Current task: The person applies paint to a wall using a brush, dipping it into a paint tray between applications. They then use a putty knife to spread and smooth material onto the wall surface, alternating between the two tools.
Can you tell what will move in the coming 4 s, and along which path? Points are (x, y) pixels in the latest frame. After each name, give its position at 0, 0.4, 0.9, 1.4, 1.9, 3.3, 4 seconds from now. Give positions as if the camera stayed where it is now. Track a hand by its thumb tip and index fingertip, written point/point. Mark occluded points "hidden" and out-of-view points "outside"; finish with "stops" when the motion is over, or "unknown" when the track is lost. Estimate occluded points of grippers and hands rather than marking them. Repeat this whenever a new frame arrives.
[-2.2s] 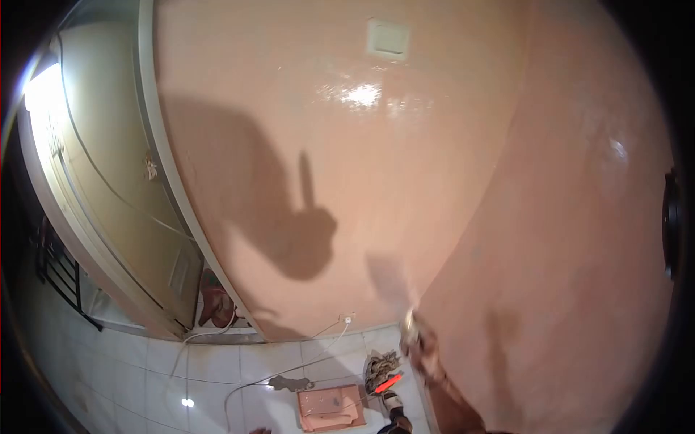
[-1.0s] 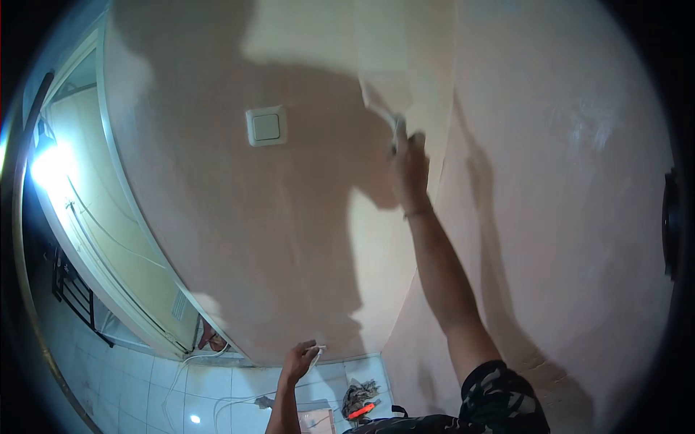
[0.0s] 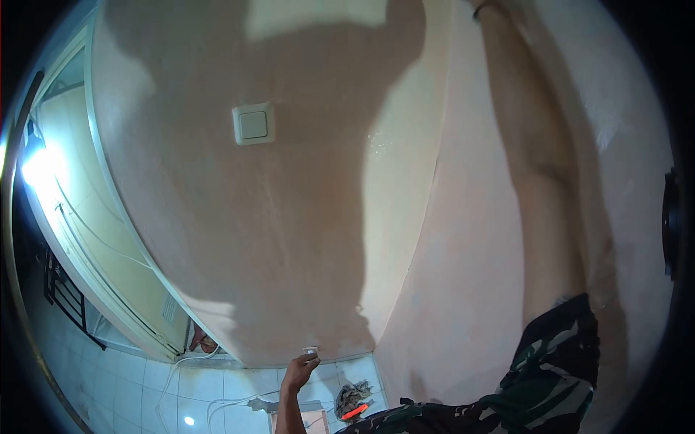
wide paint brush: (417, 119) (423, 151) (433, 72) (430, 152) (422, 216) (425, 193) (413, 241)

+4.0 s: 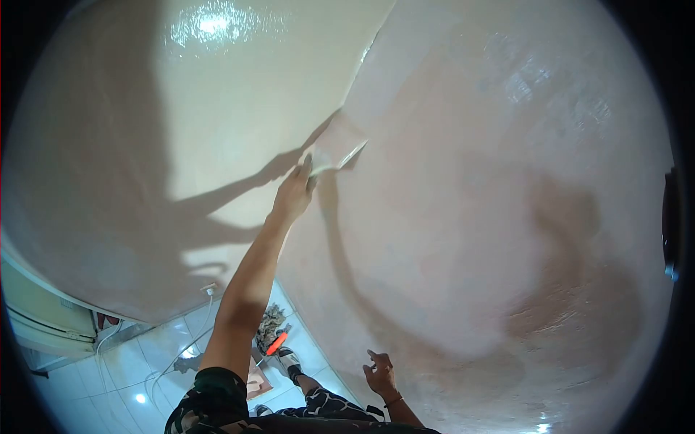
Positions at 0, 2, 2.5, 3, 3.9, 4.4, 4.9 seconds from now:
wide paint brush: (331, 151) hidden outside (469, 5) (460, 46) (390, 167) (436, 153)

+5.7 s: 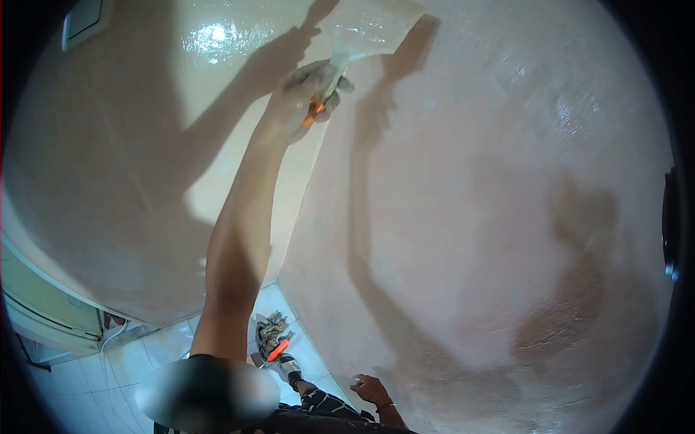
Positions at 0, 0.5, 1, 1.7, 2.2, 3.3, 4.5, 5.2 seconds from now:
wide paint brush: (356, 41) (317, 189) (312, 175) (335, 135) (290, 284) (303, 231) (292, 223) (296, 208)
left hand: (330, 71)/(346, 72) (297, 200)/(310, 208) (292, 188)/(301, 198) (305, 158)/(310, 173) (281, 291)/(284, 300) (283, 243)/(289, 252) (272, 253)/(278, 233) (278, 239)/(281, 218)
right hand: (351, 387)/(354, 378) (351, 394)/(354, 386) (344, 395)/(349, 386) (338, 407)/(343, 399) (343, 420)/(347, 412) (340, 412)/(345, 404) stops

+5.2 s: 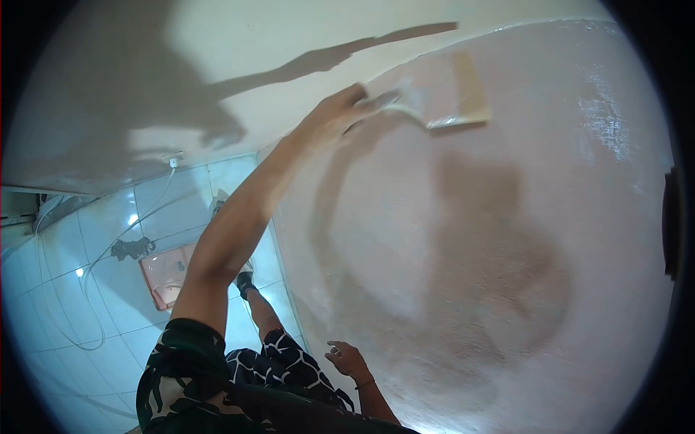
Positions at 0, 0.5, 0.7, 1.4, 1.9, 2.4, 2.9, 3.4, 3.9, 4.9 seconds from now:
wide paint brush: (419, 100) (277, 155) (321, 140) (249, 173) (253, 174) (287, 145) (189, 253) outside outside (318, 356)
left hand: (352, 123)/(392, 99) (252, 180)/(271, 158) (279, 164)/(303, 144) (236, 192)/(245, 176) (254, 178)/(255, 181) (284, 146)/(282, 150) (152, 322)/(168, 269) outside outside (168, 414)/(168, 410)
right hand: (326, 356)/(330, 344) (328, 353)/(331, 342) (327, 351)/(330, 341) (315, 339)/(316, 332) (316, 336)/(317, 331) (317, 333)/(316, 329) (305, 356)/(307, 345) outside outside (313, 381)/(316, 364)

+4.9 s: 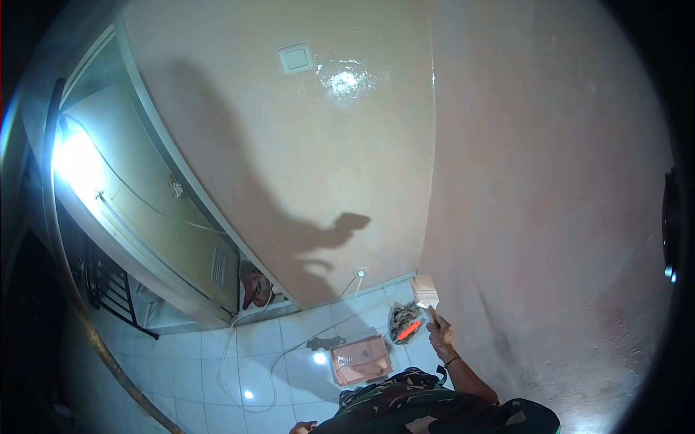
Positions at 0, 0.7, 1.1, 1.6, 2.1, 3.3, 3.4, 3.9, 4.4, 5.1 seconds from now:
wide paint brush: (427, 298) (374, 61) (352, 71) (380, 36) (406, 31) (427, 58) (422, 67) (431, 149) (424, 277) (392, 323)
left hand: (311, 418)/(313, 419) (302, 371)/(304, 371) (311, 395)/(315, 395) (289, 370)/(291, 370) (299, 364)/(302, 365) (307, 363)/(308, 368) (310, 363)/(311, 367) (304, 382)/(305, 386) (313, 378)/(314, 382) (302, 409)/(304, 410)
right hand: (428, 323)/(431, 313) (386, 92)/(385, 70) (360, 101)/(358, 82) (390, 67)/(390, 52) (408, 62)/(411, 49) (427, 93)/(429, 76) (425, 98)/(427, 79) (430, 177)/(434, 161) (428, 298)/(430, 282) (400, 335)/(406, 328)

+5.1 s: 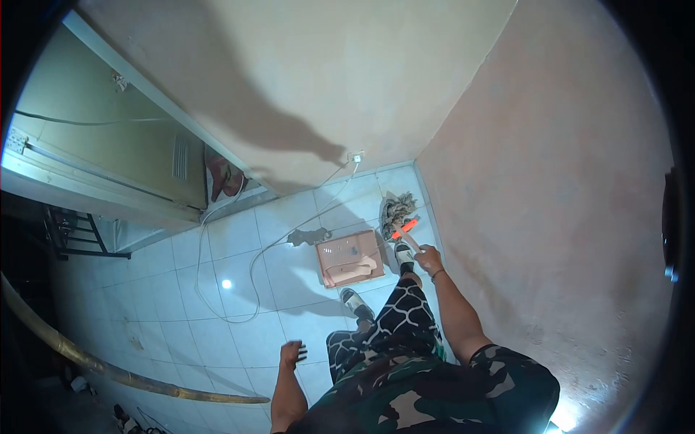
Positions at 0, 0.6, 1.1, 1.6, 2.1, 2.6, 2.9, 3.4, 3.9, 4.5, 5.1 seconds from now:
wide paint brush: (406, 237) (384, 127) (392, 124) (398, 118) (415, 116) (374, 152) (398, 126) (395, 220) (420, 83) (477, 216) (507, 240)
left hand: (300, 343)/(302, 342) (303, 338)/(304, 338) (315, 338)/(317, 340) (313, 337)/(315, 338) (313, 330)/(314, 332) (311, 340)/(312, 343) (315, 332)/(317, 335) (323, 328)/(325, 330) (316, 324)/(318, 324) (142, 282)/(149, 278) unknown
right hand: (416, 254)/(421, 244) (400, 133)/(401, 132) (411, 127)/(411, 125) (416, 123)/(414, 118) (414, 136)/(409, 135) (378, 160)/(375, 169) (400, 140)/(393, 146) (400, 228)/(398, 235) (437, 87)/(432, 91) (488, 241)/(485, 245) (516, 263)/(511, 262)

